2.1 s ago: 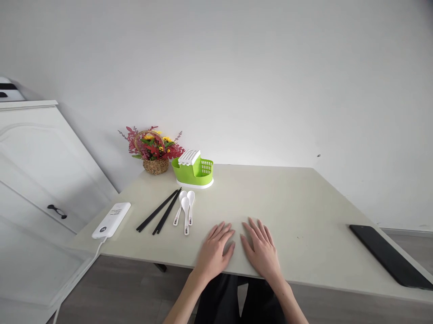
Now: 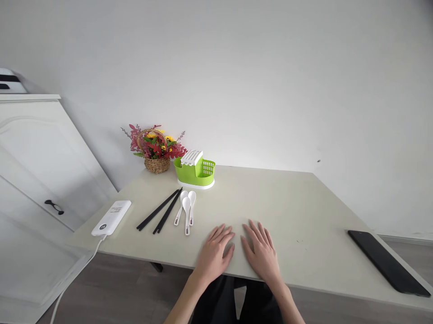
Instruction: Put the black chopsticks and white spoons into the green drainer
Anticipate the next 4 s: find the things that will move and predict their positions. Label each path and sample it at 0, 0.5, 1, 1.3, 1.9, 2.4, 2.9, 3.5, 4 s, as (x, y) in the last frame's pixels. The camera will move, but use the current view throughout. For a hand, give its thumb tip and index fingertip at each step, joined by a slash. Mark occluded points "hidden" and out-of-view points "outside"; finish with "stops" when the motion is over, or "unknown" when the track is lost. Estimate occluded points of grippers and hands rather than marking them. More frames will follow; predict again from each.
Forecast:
pair of black chopsticks: (157, 211) (157, 211) (157, 211) (157, 211) (160, 208) (159, 208) (161, 207) (156, 203) (221, 211)
left hand: (233, 246)/(239, 235) (233, 246)/(239, 235) (233, 247)/(240, 235) (202, 236)/(209, 229) (148, 217)/(147, 213) (146, 217)/(148, 214) (142, 220)/(148, 217) (143, 217)/(148, 214) (212, 227)/(214, 221)

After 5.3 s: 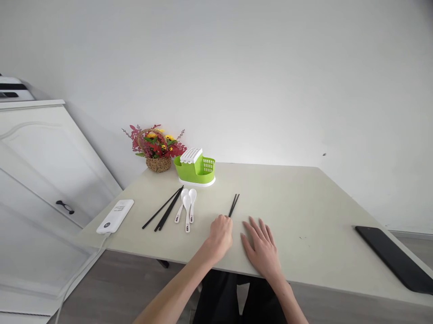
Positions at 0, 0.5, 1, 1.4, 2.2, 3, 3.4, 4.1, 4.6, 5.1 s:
pair of black chopsticks: hidden (218, 212) (167, 199) (156, 206) (166, 205) (160, 199) (203, 207) (229, 208) (230, 211) (224, 217)
pair of black chopsticks: (168, 210) (168, 210) (168, 210) (168, 210) (170, 205) (162, 199) (203, 208) (229, 208) (231, 212) (225, 220)
pair of black chopsticks: (170, 209) (170, 209) (170, 209) (170, 209) (172, 204) (164, 199) (205, 208) (231, 208) (236, 211) (235, 217)

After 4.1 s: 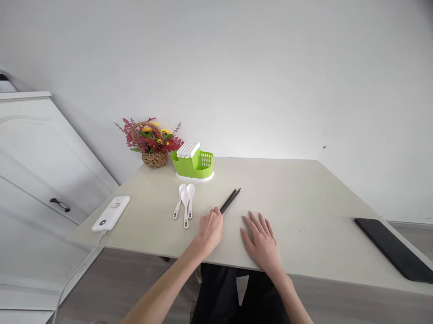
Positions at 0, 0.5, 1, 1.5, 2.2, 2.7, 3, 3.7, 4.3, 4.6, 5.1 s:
green drainer with white rack: (192, 163) (192, 163) (192, 163) (192, 163) (192, 163) (192, 163) (192, 163) (192, 163) (197, 159) (195, 160) (232, 163)
bunch of white spoons: (185, 202) (185, 202) (186, 196) (186, 197) (193, 194) (264, 204) (267, 205) (267, 206) (261, 214) stops
pair of black chopsticks: (227, 203) (229, 206) (222, 212) stops
pair of black chopsticks: (228, 203) (230, 207) (224, 215) stops
pair of black chopsticks: (229, 203) (235, 206) (234, 212) stops
left hand: (221, 217)/(219, 216) (227, 220)/(223, 215) (193, 208)/(182, 198) (186, 205)/(177, 205) (191, 204)/(191, 205) (257, 211)/(255, 214) (261, 213)/(260, 216) (262, 215)/(262, 210) (206, 150)/(200, 143) (198, 151)/(197, 145) (242, 153)/(242, 148)
right hand: (243, 230)/(244, 217) (243, 231)/(244, 217) (243, 231)/(243, 217) (243, 231)/(244, 216) (244, 231)/(244, 218) (294, 232)/(291, 221) (295, 232)/(291, 220) (294, 230)/(290, 217) (292, 231)/(289, 219) stops

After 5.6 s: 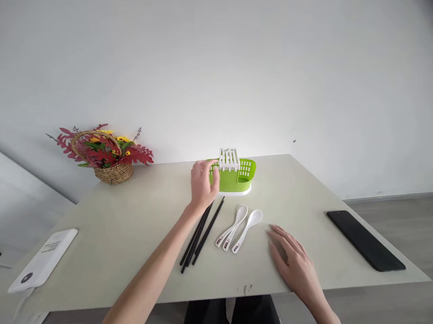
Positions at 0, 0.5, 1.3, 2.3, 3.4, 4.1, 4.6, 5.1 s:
pair of black chopsticks: (194, 237) (194, 237) (195, 236) (191, 235) (178, 236) (169, 227) (194, 230) (218, 223)
left hand: (216, 170)/(217, 164) (203, 213)/(197, 221) (203, 222)/(197, 224) (195, 222)/(198, 218) (177, 224)/(181, 218) (172, 218)/(173, 222) (193, 212)/(195, 215) (221, 221)/(218, 225)
right hand: (273, 246)/(268, 234) (274, 248)/(270, 235) (271, 245)/(270, 232) (271, 246)/(270, 232) (272, 247)/(271, 234) (273, 250)/(270, 236) (229, 255)/(223, 247) (236, 249)/(228, 261)

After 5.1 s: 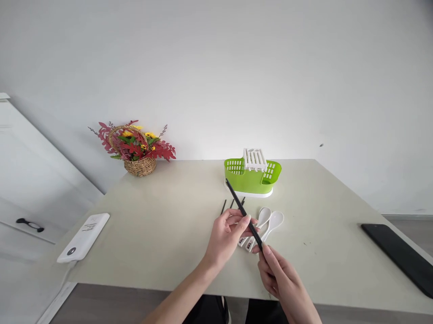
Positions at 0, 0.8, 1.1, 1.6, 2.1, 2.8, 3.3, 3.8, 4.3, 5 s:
pair of black chopsticks: (246, 217) (260, 212) (214, 142) (239, 146) (241, 146) (239, 158) stops
pair of black chopsticks: (217, 232) (217, 232) (217, 232) (217, 232) (217, 232) (217, 232) (217, 232) (218, 232) (202, 219) (193, 180)
left hand: (253, 215)/(246, 219) (260, 200)/(257, 204) (211, 137)/(208, 140) (242, 140)/(236, 143) (243, 150)/(239, 151) (229, 168)/(232, 160) (216, 169)/(216, 169) (230, 215)/(220, 216) (211, 220)/(213, 223) (194, 180)/(191, 178)
right hand: (266, 245)/(254, 256) (283, 244)/(266, 251) (309, 237)/(298, 233) (309, 233)/(300, 232) (308, 233)/(301, 232) (306, 236)/(300, 234) (306, 238)/(301, 236) stops

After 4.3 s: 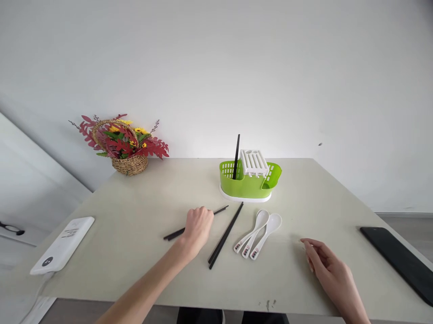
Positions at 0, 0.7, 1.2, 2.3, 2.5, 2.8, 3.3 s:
pair of black chopsticks: (196, 223) (185, 183) (195, 194) (212, 228) (212, 229) (212, 230) (195, 187)
left hand: (205, 224)/(208, 228) (187, 183)/(183, 180) (197, 196)/(195, 195) (212, 224)/(213, 222) (210, 225)/(212, 224) (210, 222)/(213, 227) (190, 181)/(191, 181)
right hand: (304, 246)/(301, 242) (305, 247)/(301, 242) (305, 247)/(301, 243) (237, 260)/(230, 265) (240, 264)/(230, 264) (242, 265)/(233, 265) (273, 254)/(262, 255)

